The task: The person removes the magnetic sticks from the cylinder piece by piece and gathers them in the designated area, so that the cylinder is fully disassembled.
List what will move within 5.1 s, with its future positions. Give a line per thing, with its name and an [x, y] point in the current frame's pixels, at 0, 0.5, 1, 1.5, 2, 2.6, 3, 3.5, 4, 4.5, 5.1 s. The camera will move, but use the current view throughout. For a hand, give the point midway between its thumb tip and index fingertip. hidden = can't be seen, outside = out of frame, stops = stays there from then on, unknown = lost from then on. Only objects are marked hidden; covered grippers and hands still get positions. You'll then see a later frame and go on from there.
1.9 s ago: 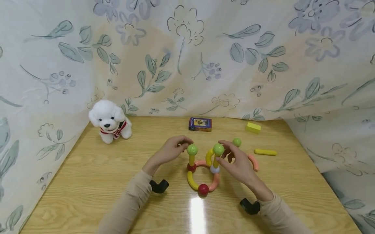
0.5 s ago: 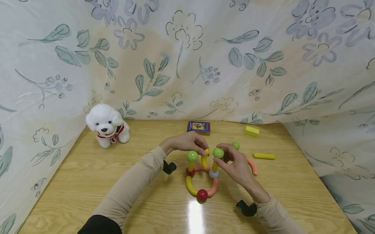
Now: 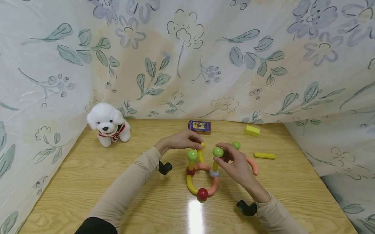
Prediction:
yellow curved magnetic stick: [200, 153] [154, 162] [147, 168] [146, 165] stops
green magnetic ball: [218, 152] [218, 152] [218, 152] [218, 152] [220, 154] [217, 154] [218, 153] [217, 154] [218, 152] [235, 142] [244, 146]
left hand: [203, 148] [158, 154] [151, 162] [159, 150] [194, 167] stops
right hand: [217, 153] [216, 152] [217, 152] [217, 153] [220, 155] [217, 155] [217, 154] [217, 155] [218, 153] [235, 142] [246, 145]

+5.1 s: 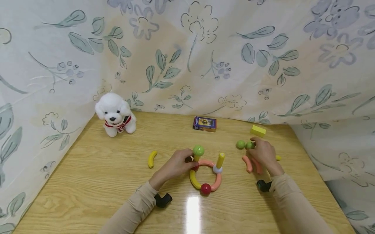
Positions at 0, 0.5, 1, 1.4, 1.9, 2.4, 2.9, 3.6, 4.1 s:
yellow straight magnetic stick: [220, 161] [220, 161] [221, 161] [221, 158] [222, 157] [265, 153] [268, 160] [275, 162] [275, 162]
green magnetic ball: [199, 151] [199, 151] [199, 151] [199, 151] [199, 151] [199, 151] [199, 151] [199, 151] [205, 158]
yellow straight magnetic stick: [196, 159] [196, 159] [196, 159] [196, 159] [196, 159] [196, 159] [196, 159] [196, 159] [204, 167]
white magnetic ball: [218, 169] [218, 169] [218, 169] [218, 169] [218, 169] [218, 169] [218, 169] [218, 169] [210, 154]
yellow and pink magnetic arc with red balls: [206, 189] [206, 189] [206, 189] [206, 189] [206, 189] [206, 189] [206, 189] [203, 185] [223, 175]
left hand: [199, 164] [200, 164] [200, 165] [200, 164] [200, 164] [198, 164] [198, 164] [201, 163] [208, 171]
right hand: [252, 144] [240, 147] [219, 165] [219, 165] [221, 163] [270, 155] [276, 160] [206, 191] [224, 176]

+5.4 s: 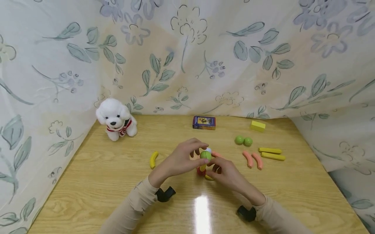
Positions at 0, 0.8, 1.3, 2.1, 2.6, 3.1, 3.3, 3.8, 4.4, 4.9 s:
green magnetic ball: [206, 156] [203, 156] [204, 155] [202, 154] [202, 153] [203, 153] [203, 154] [203, 153] [189, 134] [187, 134]
left hand: [209, 155] [208, 157] [208, 157] [208, 157] [207, 157] [208, 153] [208, 156] [207, 154] [194, 135] [187, 134]
right hand: [208, 169] [223, 169] stops

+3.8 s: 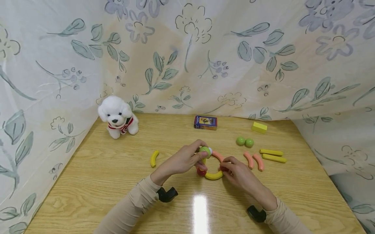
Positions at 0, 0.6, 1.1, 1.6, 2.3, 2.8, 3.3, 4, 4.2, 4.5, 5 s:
green magnetic ball: [205, 152] [191, 134] [189, 133] stops
yellow straight magnetic stick: [203, 162] [203, 162] [203, 162] [203, 162] [209, 167] [224, 163] [222, 163] [252, 155] [269, 159] [272, 162] [275, 164]
pink curved magnetic stick: hidden [199, 159] [199, 159] [199, 159] [198, 165] [207, 177] [203, 176] stops
white magnetic ball: [210, 151] [210, 151] [210, 151] [210, 151] [203, 153] [197, 169] [194, 168] stops
yellow and pink magnetic arc with red balls: [223, 168] [223, 168] [223, 168] [223, 168] [223, 161] [207, 152] stops
left hand: [210, 153] [196, 134] [189, 134] [192, 133] [202, 155] [199, 171] [198, 170] [196, 169] stops
right hand: [222, 170] [223, 171] [224, 172] [224, 171] [222, 181] [226, 170] [217, 169] [256, 160] [277, 163] [282, 162] [235, 167]

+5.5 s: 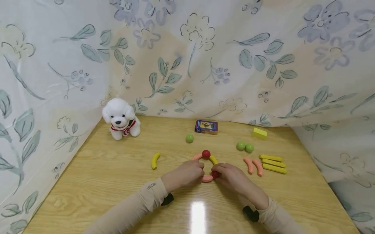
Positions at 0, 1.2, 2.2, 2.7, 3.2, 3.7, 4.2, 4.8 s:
pink curved magnetic stick: [206, 179] [198, 178] [193, 177] [194, 174] [202, 166] [204, 166] [186, 153] [170, 159]
white magnetic ball: hidden [193, 167] [202, 166] [201, 165] [211, 171] [212, 170] stops
yellow and pink magnetic arc with red balls: [206, 154] [209, 156] [220, 180] [218, 183] [214, 196] stops
left hand: [201, 178] [193, 169] [202, 167] [193, 177] [200, 167] [201, 168] [184, 158] [160, 162]
right hand: [215, 175] [219, 178] [206, 194] [217, 181] [215, 181] [214, 175] [215, 174] [217, 174]

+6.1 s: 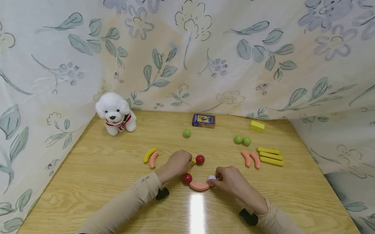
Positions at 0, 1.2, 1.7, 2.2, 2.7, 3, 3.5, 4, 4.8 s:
white magnetic ball: [212, 179] [214, 171] [213, 168] [197, 159] [200, 162] [194, 157] [181, 136] [178, 135] [178, 135]
yellow and pink magnetic arc with red balls: [187, 179] [196, 185] [197, 185] [212, 173] [217, 173] stops
left hand: [192, 165] [195, 161] [191, 165] [195, 180] [200, 165] [193, 158] [179, 137] [188, 146] [202, 181]
right hand: [214, 181] [215, 174] [204, 190] [212, 175] [215, 173] [217, 175] [216, 176] [218, 173] [216, 182]

